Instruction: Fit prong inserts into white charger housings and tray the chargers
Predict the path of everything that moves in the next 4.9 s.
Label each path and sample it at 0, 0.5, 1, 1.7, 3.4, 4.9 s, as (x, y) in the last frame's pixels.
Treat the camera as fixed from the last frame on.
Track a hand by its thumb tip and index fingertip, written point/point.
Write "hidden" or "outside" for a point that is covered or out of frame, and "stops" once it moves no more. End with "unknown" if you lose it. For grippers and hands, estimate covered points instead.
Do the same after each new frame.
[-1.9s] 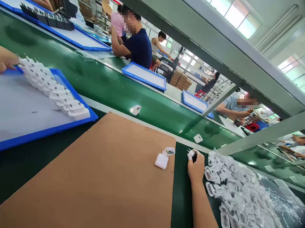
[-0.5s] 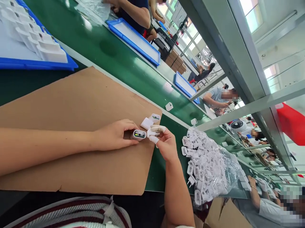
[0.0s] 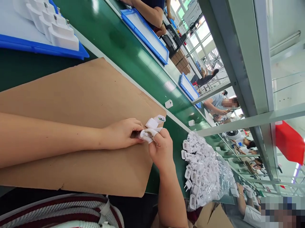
white charger housing: (144, 135) (143, 136) (144, 133) (143, 131) hidden (31, 30)
white charger housing: (169, 104) (169, 104) (169, 104) (169, 104) (136, 71) (142, 137)
white prong insert: (148, 136) (147, 134) (148, 131) (146, 128) hidden (27, 15)
white prong insert: hidden hidden hidden hidden (181, 133) (149, 128)
left hand: (146, 140)/(142, 140) (145, 140)/(142, 140) (145, 140)/(152, 131) (143, 139)/(144, 130) (151, 79)/(138, 71) (141, 145)/(138, 142)
right hand: (153, 140)/(145, 134) (153, 139)/(147, 141) (148, 137)/(148, 132) (146, 136)/(148, 132) (181, 132)/(180, 128) (149, 137)/(154, 128)

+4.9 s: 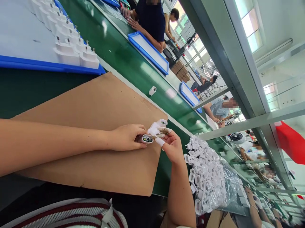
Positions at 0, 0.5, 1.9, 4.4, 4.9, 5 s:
white charger housing: (148, 139) (147, 139) (151, 133) stops
white charger housing: (152, 91) (152, 91) (149, 141) (43, 33) (59, 46) (62, 50)
white prong insert: (154, 130) (157, 130) (163, 135) hidden hidden hidden
left hand: (147, 146)/(144, 144) (145, 145)/(147, 143) (143, 147)/(146, 144) (54, 34)/(40, 31) (74, 50)/(52, 39) (80, 63)/(51, 47)
right hand: (154, 138)/(158, 130) (156, 134)/(158, 130) (161, 136)/(161, 131) (166, 135)/(166, 133) stops

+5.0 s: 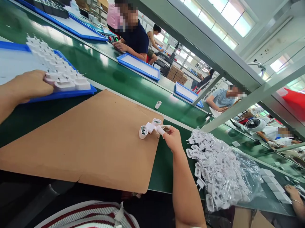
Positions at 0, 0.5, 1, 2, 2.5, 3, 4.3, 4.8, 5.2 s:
white charger housing: (143, 132) (143, 132) (143, 133) (131, 123) (115, 109) stops
white charger housing: (51, 79) (43, 76) stops
white charger housing: (158, 104) (158, 104) (158, 104) (158, 104) (122, 85) (126, 75) (131, 135) (137, 139) (135, 134)
white prong insert: (159, 130) (157, 129) (149, 132) (131, 120) (115, 105) stops
white prong insert: hidden hidden hidden hidden (179, 133) (171, 129) (142, 137) (141, 138) (136, 132)
left hand: (72, 86)/(51, 81) (135, 125)/(143, 120) (144, 137)/(145, 134) (133, 127)/(131, 123) (127, 87)/(122, 79) (129, 84)/(122, 75) (140, 145)/(134, 145) (139, 143)/(140, 141) (133, 136)/(133, 134)
right hand: (156, 130)/(158, 128) (156, 129)/(157, 127) (149, 134)/(149, 130) (171, 132)/(174, 127) (177, 134)/(180, 131) (169, 126)/(168, 126) (145, 142)/(141, 144) (141, 141)/(141, 140) (152, 142)/(155, 134)

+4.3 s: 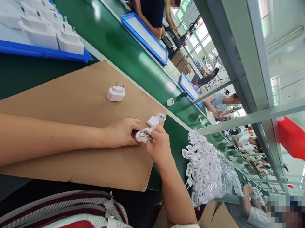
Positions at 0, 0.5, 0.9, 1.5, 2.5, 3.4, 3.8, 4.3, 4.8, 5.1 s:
white charger housing: (141, 136) (149, 145) (145, 136) (130, 113) (122, 104) (113, 103) stops
white charger housing: (170, 101) (170, 101) (170, 101) (170, 101) (170, 101) (170, 101) (158, 119) (147, 137) (143, 136) (143, 137)
white prong insert: (145, 134) (143, 134) (139, 128) (126, 107) (124, 103) (115, 98) stops
white prong insert: hidden hidden hidden (180, 147) (179, 145) (178, 144) (178, 144) (172, 145) (150, 137) (147, 135)
left hand: (142, 143)/(134, 140) (143, 142)/(142, 137) (138, 133)/(135, 128) (140, 114)/(133, 100) (118, 107)/(119, 101) (130, 60)/(122, 47) unknown
right hand: (147, 140)/(143, 142) (142, 137)/(143, 137) (153, 139)/(158, 131) (183, 152)/(183, 148) (180, 144)/(178, 142) (179, 145)/(177, 142) (178, 144)/(177, 141) (169, 146)/(169, 140) (155, 145)/(148, 140) (153, 144)/(147, 145)

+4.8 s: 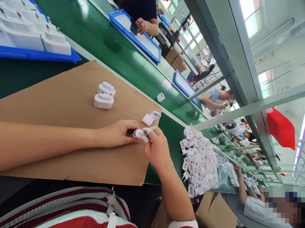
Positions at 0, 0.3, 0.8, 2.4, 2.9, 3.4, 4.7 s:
white charger housing: (138, 134) (138, 134) (139, 134) (116, 127) (115, 131) (115, 135) (135, 155)
white prong insert: (144, 134) (141, 132) (143, 134) (118, 126) (117, 130) (116, 134) (137, 154)
white prong insert: hidden hidden hidden hidden hidden (185, 139) (171, 129)
left hand: (142, 140)/(138, 137) (140, 139)/(136, 139) (140, 140)/(134, 140) (115, 132)/(118, 126) unknown
right hand: (149, 141)/(142, 137) (148, 140)/(141, 141) (145, 141)/(142, 141) (119, 164)/(127, 136) unknown

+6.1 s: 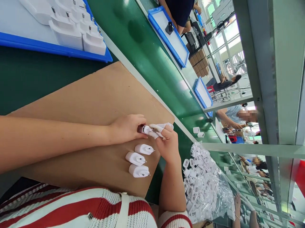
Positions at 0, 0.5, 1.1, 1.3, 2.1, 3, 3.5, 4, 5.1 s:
white charger housing: (145, 129) (144, 129) (144, 129) (144, 130) (147, 129) (149, 143) stops
white charger housing: (196, 130) (196, 130) (196, 130) (196, 130) (196, 130) (196, 130) (196, 130) hidden (150, 130)
white prong insert: (150, 130) (149, 131) (149, 130) (149, 130) (150, 128) (150, 142) stops
white prong insert: hidden hidden hidden hidden hidden hidden hidden (186, 155) (157, 133)
left hand: (148, 135)/(141, 131) (147, 135)/(141, 131) (147, 135)/(139, 132) (148, 135)/(140, 131) (147, 136)/(140, 133) (141, 147)/(148, 130) (148, 114)/(154, 102) unknown
right hand: (155, 132)/(148, 126) (155, 133)/(146, 128) (156, 135)/(150, 137) (155, 135)/(152, 140) (154, 136)/(151, 137) (110, 191)/(156, 139) (175, 162)/(182, 154) (187, 157)/(188, 148) (161, 138)/(154, 131)

